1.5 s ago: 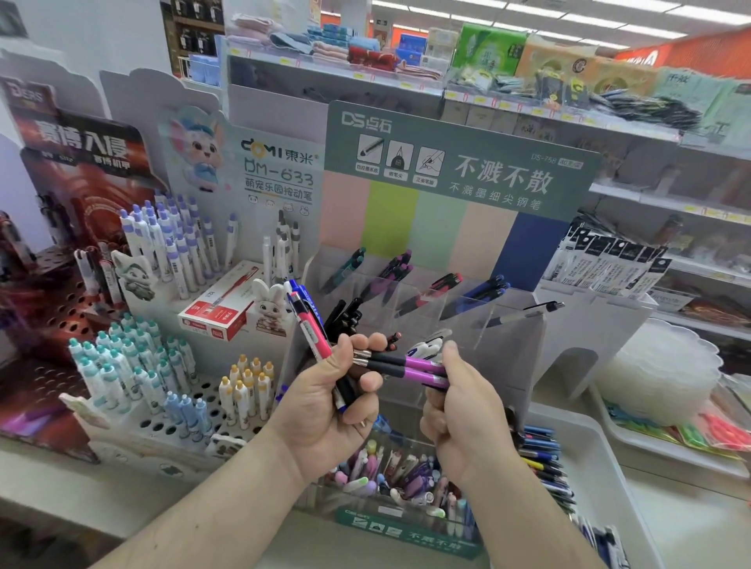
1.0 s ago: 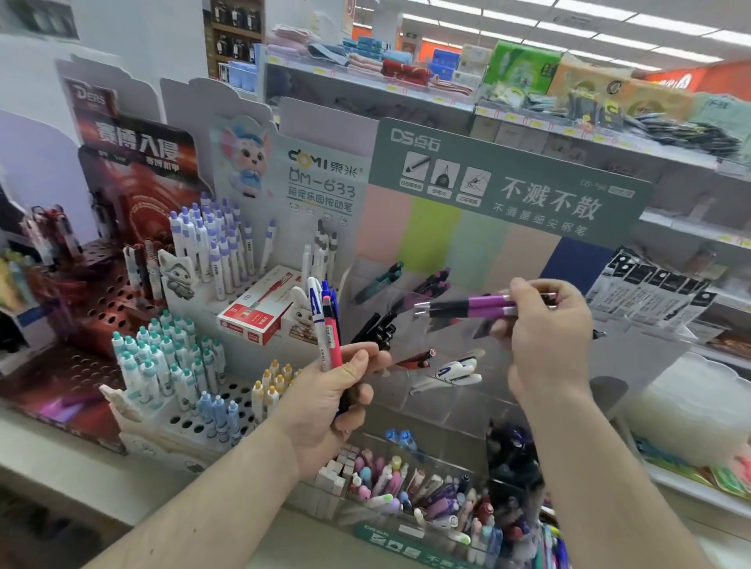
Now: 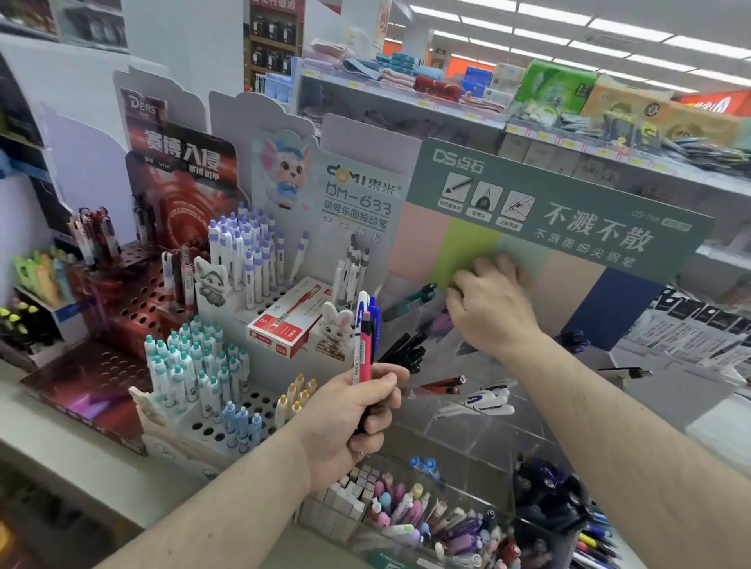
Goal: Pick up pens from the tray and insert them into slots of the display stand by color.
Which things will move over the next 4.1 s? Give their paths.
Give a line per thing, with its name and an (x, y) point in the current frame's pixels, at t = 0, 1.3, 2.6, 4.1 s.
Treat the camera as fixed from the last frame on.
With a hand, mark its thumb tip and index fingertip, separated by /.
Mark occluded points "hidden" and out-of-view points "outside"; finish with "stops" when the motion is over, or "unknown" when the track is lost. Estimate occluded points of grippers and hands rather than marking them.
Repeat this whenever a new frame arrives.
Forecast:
pink pen with black grip: (365, 358) (478, 393) hidden hidden
clear pen with blue cap: (374, 328) (419, 352) (418, 381) (342, 422)
white pen with blue clip: (359, 337) (386, 351) (387, 374) (345, 412)
left hand: (393, 382)/(407, 380) (435, 400)/(457, 394) (427, 422)/(444, 415) (371, 449)/(379, 462)
right hand: (454, 287)/(464, 301) (518, 355)/(513, 355) (426, 364)/(428, 340) (353, 390)/(363, 352)

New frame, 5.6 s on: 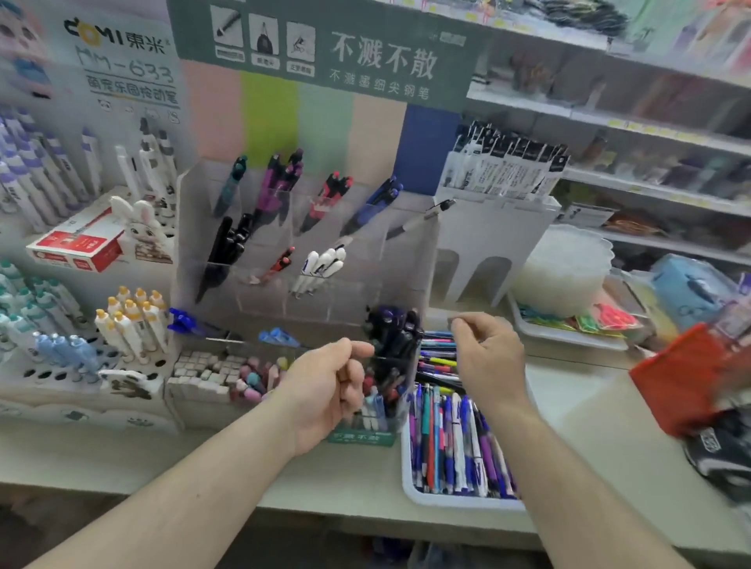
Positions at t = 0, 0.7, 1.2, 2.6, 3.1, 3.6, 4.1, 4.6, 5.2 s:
bunch of assorted pens: (439, 440) (439, 440) (443, 430) (468, 401) (429, 380) (382, 365) (295, 338) (247, 301) (141, 248)
teal pen with black grip: hidden hidden hidden (464, 367) (415, 355) (384, 343) (338, 317) (303, 312) (231, 117)
blue retractable pen: hidden hidden hidden (486, 371) (441, 357) (401, 344) (347, 317) (307, 296) (210, 248)
red-orange pen with black cap: hidden hidden hidden hidden hidden hidden hidden (281, 294) (186, 246)
purple pen with black grip: hidden hidden hidden hidden hidden hidden (307, 331) (267, 298) (172, 250)
left hand: (348, 345)/(373, 352) (414, 466)/(401, 458) (414, 478)/(402, 464) (446, 475)/(457, 450) (442, 468)/(449, 403) (396, 443)/(415, 398) (329, 407)/(331, 387) (283, 372)/(274, 353) (203, 313)/(197, 299)
right hand: (457, 319)/(445, 325) (414, 432)/(448, 424) (391, 434)/(421, 429) (429, 414)/(432, 404) (384, 405)/(396, 376) (338, 398)/(347, 368) (307, 310)/(338, 293) (309, 275)/(324, 251) (274, 79)/(255, 77)

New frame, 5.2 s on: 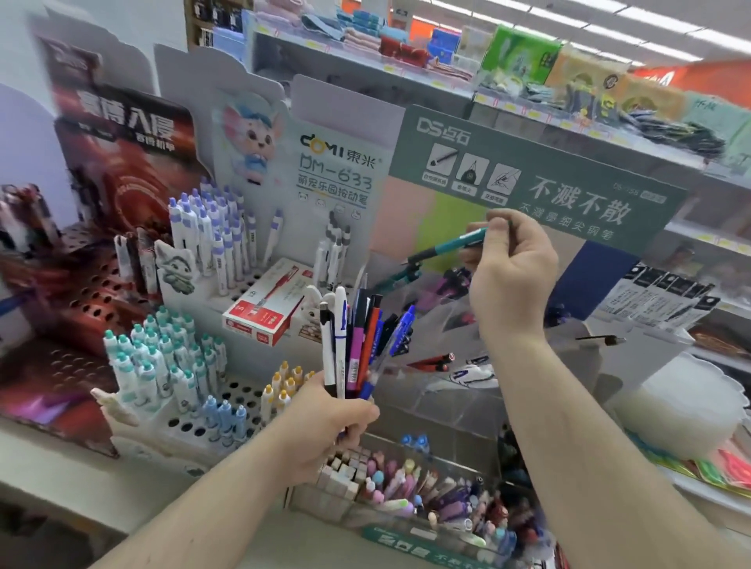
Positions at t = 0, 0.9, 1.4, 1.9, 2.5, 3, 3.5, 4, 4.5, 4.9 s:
bunch of assorted pens: (351, 352) (333, 342) (359, 365) (372, 382) (391, 382) (326, 382) (257, 368) (266, 379) (283, 377) (322, 388)
teal pen with black grip: (452, 245) (381, 283) hidden hidden hidden hidden hidden hidden hidden hidden
blue retractable pen: (390, 350) (371, 342) (407, 359) (429, 414) (468, 416) (413, 411) (395, 376) (332, 405) hidden hidden
red-orange pen with black cap: (368, 344) (350, 336) (383, 359) (412, 368) (417, 369) (351, 366) (283, 351) (295, 362) (312, 362) (356, 383)
purple pen with black grip: (356, 346) (338, 336) (369, 353) (383, 361) (396, 364) (329, 364) (261, 350) (274, 360) (294, 361) (340, 377)
left hand: (381, 419)/(368, 398) (358, 407)/(351, 387) (392, 412)/(390, 409) (406, 414)/(402, 415) (435, 442)/(429, 420) (368, 438)/(365, 417) (301, 404)/(298, 410) (303, 415)/(306, 419) (326, 417)/(320, 420) (359, 444)/(348, 433)
right hand: (500, 220)/(485, 217) (401, 261)/(406, 236) (390, 330)/(397, 321) (432, 371)/(443, 357) (504, 394)/(510, 385) (445, 391)/(451, 380) (404, 363)/(409, 349) (337, 410)/(352, 381) (312, 431)/(344, 363) (380, 366)/(395, 318)

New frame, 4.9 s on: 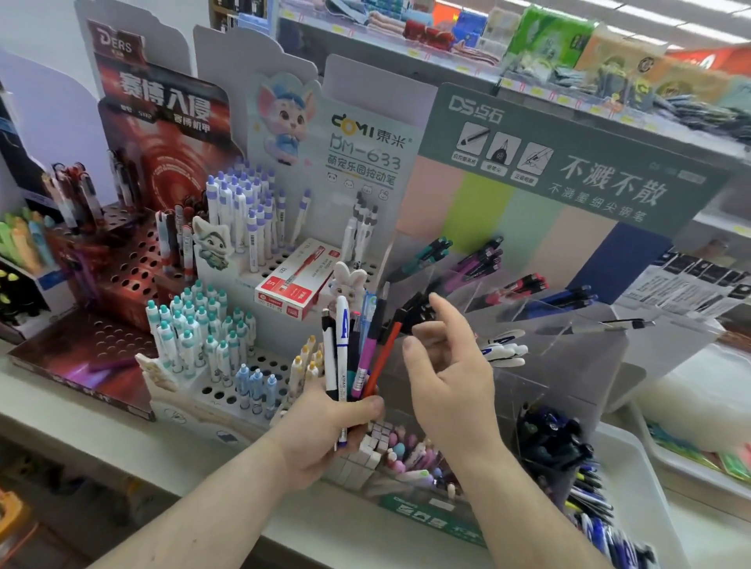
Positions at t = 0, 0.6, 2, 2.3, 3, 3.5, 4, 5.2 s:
bunch of assorted pens: (351, 358) (391, 352) (405, 340) (393, 339) (384, 313) (372, 311) (377, 324) (423, 370)
red-orange pen with black cap: (384, 354) (470, 376) hidden hidden hidden hidden hidden hidden
purple pen with black grip: (368, 348) (392, 340) (428, 332) (512, 306) (459, 355) (513, 254) (460, 273) hidden
light blue pen: (365, 323) (412, 327) (418, 320) (411, 326) (405, 288) (393, 291) (397, 307) (538, 401)
left hand: (387, 410)/(375, 401) (429, 383)/(425, 385) (417, 390)/(422, 383) (421, 376)/(410, 380) (437, 333)/(420, 346) (409, 341)/(410, 351) (413, 358)/(408, 365) (452, 407)/(463, 400)
right hand: (408, 338)/(424, 292) (514, 356)/(530, 340) (409, 349)/(412, 361) (485, 310)/(473, 325) (497, 340)/(492, 326) (564, 238)/(571, 226) (469, 249)/(465, 248) (559, 386)/(592, 371)

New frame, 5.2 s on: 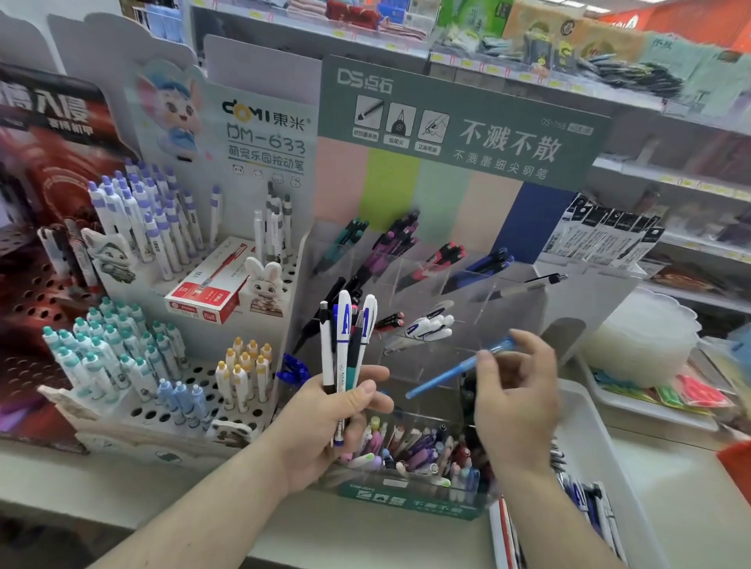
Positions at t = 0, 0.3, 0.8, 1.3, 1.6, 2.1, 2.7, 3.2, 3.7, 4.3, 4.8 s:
bunch of assorted pens: (345, 355) (342, 358) (353, 373) (359, 387) (360, 387) (369, 380) (335, 353) (333, 357) (344, 359) (350, 351) (351, 279)
light blue pen: (460, 368) (399, 404) (396, 403) hidden hidden hidden hidden hidden hidden hidden hidden
pair of white pens with blue clips: (354, 338) (353, 344) (365, 359) (383, 386) (400, 386) (438, 373) (471, 300) (412, 331) hidden hidden hidden
pink pen with black grip: hidden hidden hidden hidden (374, 369) (382, 363) (339, 345) (339, 342) (353, 346) (405, 324) (453, 282)
teal pen with black grip: hidden hidden hidden hidden hidden (391, 403) (349, 359) (348, 363) (362, 371) (372, 369) (370, 288)
white pen with black grip: hidden hidden hidden hidden hidden hidden hidden hidden (342, 355) (356, 347) (350, 269)
left hand: (375, 388)/(389, 379) (370, 394)/(385, 385) (377, 417)/(387, 405) (398, 443)/(387, 425) (389, 443)/(370, 448) (397, 427)/(385, 428) (358, 386)/(371, 383) (355, 389)/(367, 387) (371, 398)/(362, 405) (380, 392)/(376, 394) (392, 287)/(401, 289)
right hand: (481, 350)/(507, 331) (417, 384)/(411, 368) (393, 355)/(402, 322) (390, 340)/(389, 336) (418, 339)/(419, 341) (455, 337)/(449, 340) (501, 275)/(495, 281) (420, 293)/(417, 314) (387, 311)/(381, 290) (442, 284)/(445, 277) (501, 267)/(505, 262)

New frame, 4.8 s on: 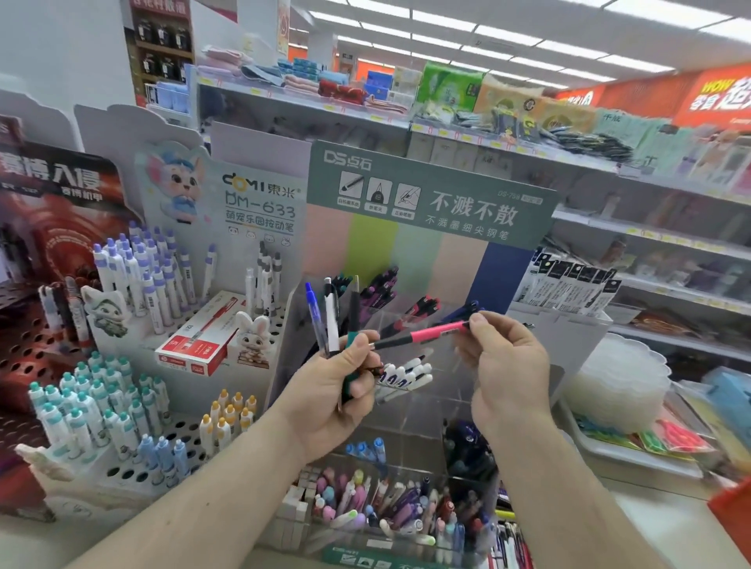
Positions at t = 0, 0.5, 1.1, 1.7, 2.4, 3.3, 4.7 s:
bunch of assorted pens: (333, 332) (344, 285) (351, 301) (374, 339) (304, 342) (245, 346) (301, 372)
pink pen with black grip: (428, 333) (457, 275) (414, 308) hidden hidden hidden hidden
teal pen with black grip: (351, 340) (360, 291) (373, 307) (429, 334) (403, 353) (318, 305) hidden
white pen with black grip: (332, 323) (342, 280) (351, 292) (379, 338) (308, 336) (249, 339) (458, 369)
left hand: (371, 339)/(379, 341) (376, 279)/(384, 284) (386, 318)/(394, 317) (395, 361)/(410, 367) (340, 363)/(366, 356) (273, 374)/(294, 363) (336, 389)/(362, 384)
right hand: (471, 319)/(473, 314) (509, 268)/(513, 265) (426, 280)/(430, 315) (440, 312)/(420, 325) (436, 341)/(433, 336) (324, 280)/(321, 282) (496, 366)/(497, 360)

